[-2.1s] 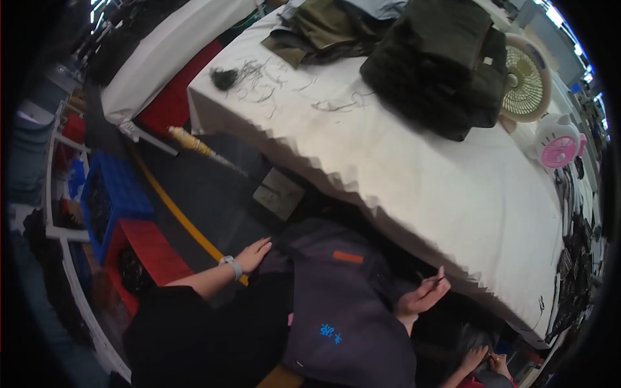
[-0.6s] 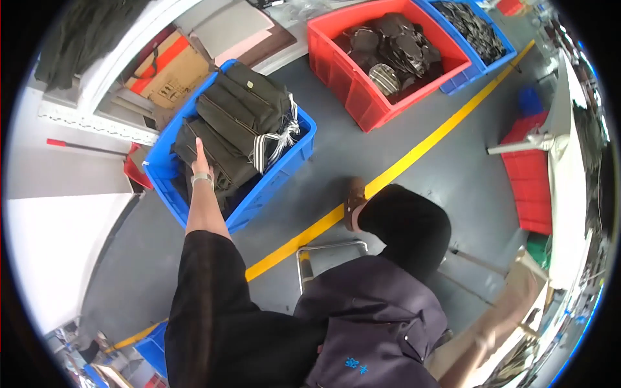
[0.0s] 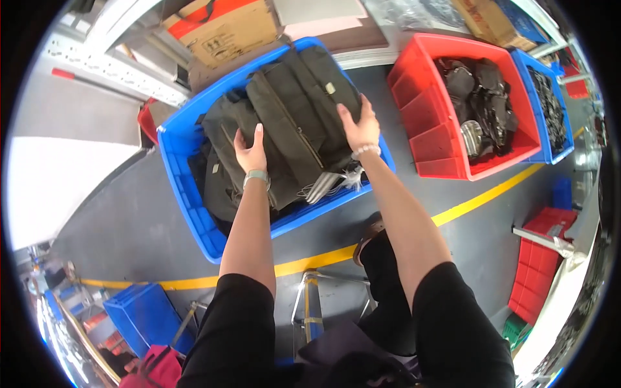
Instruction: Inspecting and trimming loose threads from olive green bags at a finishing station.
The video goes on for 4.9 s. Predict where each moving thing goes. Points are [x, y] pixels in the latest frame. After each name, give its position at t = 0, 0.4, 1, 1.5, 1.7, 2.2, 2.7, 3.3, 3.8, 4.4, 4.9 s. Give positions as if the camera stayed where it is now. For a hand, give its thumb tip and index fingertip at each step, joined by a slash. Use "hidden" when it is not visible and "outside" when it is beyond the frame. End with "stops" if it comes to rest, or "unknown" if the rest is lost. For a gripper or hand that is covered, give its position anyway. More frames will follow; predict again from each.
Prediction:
stack of olive green bags: [296, 116] [316, 113] [186, 144] [259, 139] [260, 137] [241, 161] [68, 265] hidden hidden outside outside
left hand: [258, 125]/[240, 130] [317, 102]/[267, 114] [152, 186]/[151, 170] [215, 151]/[210, 165] [219, 151]/[219, 162] [197, 195]/[214, 192] [157, 214]/[174, 199] unknown
right hand: [339, 106]/[364, 96] [330, 103]/[359, 111] [239, 178]/[255, 143] [284, 143]/[302, 130] [287, 123]/[291, 130] [267, 186]/[270, 163] outside unknown

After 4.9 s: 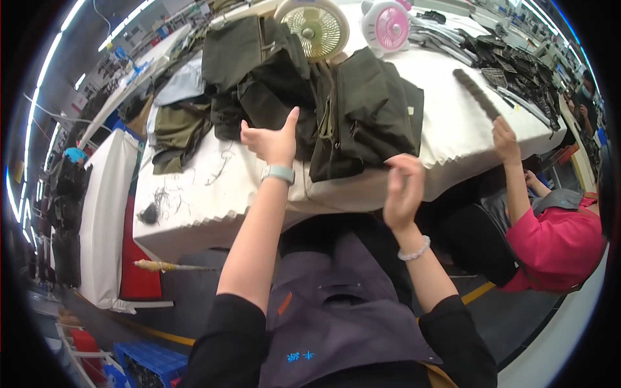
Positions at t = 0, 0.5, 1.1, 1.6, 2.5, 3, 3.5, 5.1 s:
red-handled thread snips: hidden [282, 139] [272, 165] [259, 221] [242, 146] [251, 154] [210, 209] [233, 161]
olive green zippered bag: [277, 97] [230, 111] [211, 180] [229, 179] [236, 179] [251, 170] [261, 178] [235, 181]
left hand: [294, 113]/[245, 121] [193, 95]/[182, 74] [145, 175]/[152, 155] [220, 140]/[226, 120] [311, 311]/[317, 303] [309, 289]/[310, 285] [270, 228]/[275, 223] [187, 196]/[186, 203]
right hand: [392, 173]/[393, 163] [299, 171]/[303, 163] [293, 184]/[284, 176] [300, 250]/[288, 240] [248, 149]/[249, 136] [262, 145]/[268, 124] [257, 215]/[246, 190] [276, 156]/[263, 140]

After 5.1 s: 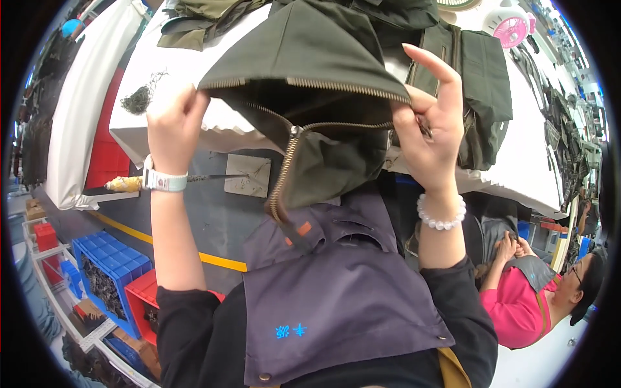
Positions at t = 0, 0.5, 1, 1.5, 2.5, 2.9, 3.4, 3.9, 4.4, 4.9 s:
red-handled thread snips: [424, 126] [489, 110] [330, 225] hidden hidden [410, 126] [347, 108] [316, 112] [319, 112] [334, 115]
olive green zippered bag: [306, 97] [349, 91] [319, 125] [307, 107] [292, 86] [292, 86] [278, 80] [279, 82] [279, 82] [283, 86]
left hand: [211, 91]/[204, 102] [256, 135]/[259, 144] [194, 77]/[284, 71] unknown
right hand: [400, 105]/[398, 74] [432, 84]/[456, 50] [296, 195]/[304, 155] [535, 305]/[467, 315] unknown

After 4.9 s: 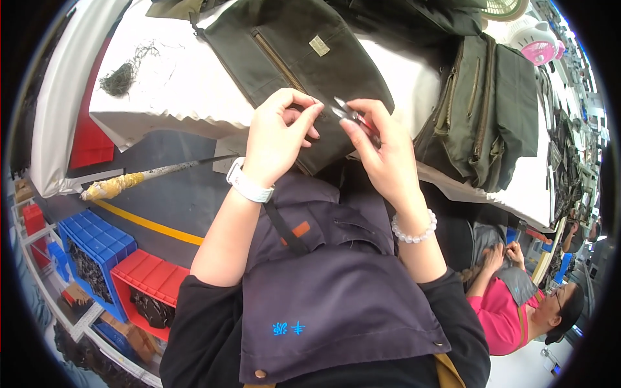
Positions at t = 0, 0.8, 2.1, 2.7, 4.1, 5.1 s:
red-handled thread snips: [355, 119] [348, 129] [426, 101] [315, 105] [309, 148] [319, 118]
olive green zippered bag: [296, 76] [297, 75] [309, 91] [302, 81] [302, 86] [300, 88]
left hand: [320, 108]/[315, 109] [321, 109]/[321, 107] [300, 155]/[309, 141] [292, 153]/[289, 112] [283, 156]/[272, 139] [278, 150]/[275, 135]
right hand: [342, 123]/[353, 111] [342, 132]/[354, 126] [392, 93]/[412, 83] [313, 118]/[313, 98] [312, 159]/[309, 142] [321, 129]/[322, 124]

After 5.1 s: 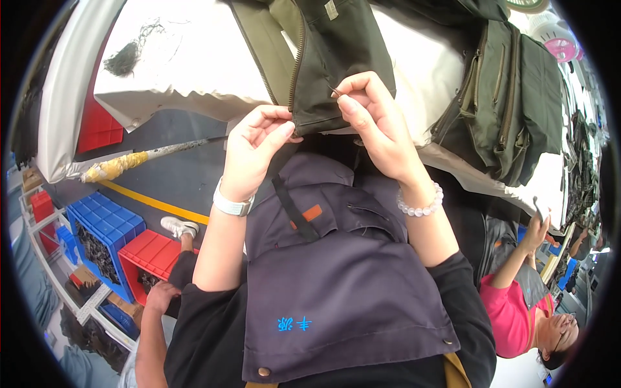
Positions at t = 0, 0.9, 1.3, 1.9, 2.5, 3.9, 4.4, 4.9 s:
red-handled thread snips: [336, 91] [334, 92] [339, 116] [329, 126] [328, 126] [339, 128] [360, 104] [427, 93]
olive green zippered bag: [315, 58] [315, 59] [313, 56] [314, 55] [315, 59] [323, 63] [321, 59] [326, 49]
left hand: [289, 126]/[287, 110] [284, 117]/[288, 120] [289, 131]/[277, 114] [300, 134]/[295, 111] [285, 122]/[284, 113] [314, 137]/[310, 99] [333, 141]/[316, 107] [389, 134]/[405, 111]
right hand: [338, 103]/[339, 99] [334, 102]/[339, 99] [333, 125]/[338, 109] [325, 138]/[330, 122] [325, 132]/[333, 122] [336, 141]/[340, 123] [332, 111]/[363, 123] [400, 85]/[399, 100]

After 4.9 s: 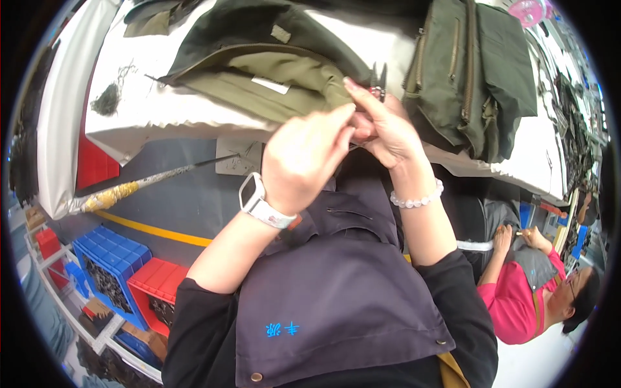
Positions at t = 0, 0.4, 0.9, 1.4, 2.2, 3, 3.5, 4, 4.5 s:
red-handled thread snips: [377, 85] [390, 127] [375, 136] [368, 137] [371, 138] [369, 136] [371, 143] stops
olive green zippered bag: [270, 66] [275, 62] [280, 62] stops
left hand: [344, 133]/[350, 108] [344, 133]/[331, 109] [337, 124]/[333, 116] [334, 121]/[332, 119] [334, 120]/[331, 118] [335, 121]/[332, 120] [335, 132]/[333, 128] [342, 142]/[336, 124] [335, 133]/[334, 127]
right hand: [348, 84]/[351, 99] [364, 124]/[360, 108] [366, 139]/[373, 126] [360, 139]/[367, 126] [364, 141]/[371, 128] [364, 139]/[370, 127] [361, 148]/[370, 134] [366, 151]/[369, 138] [359, 148]/[367, 139]

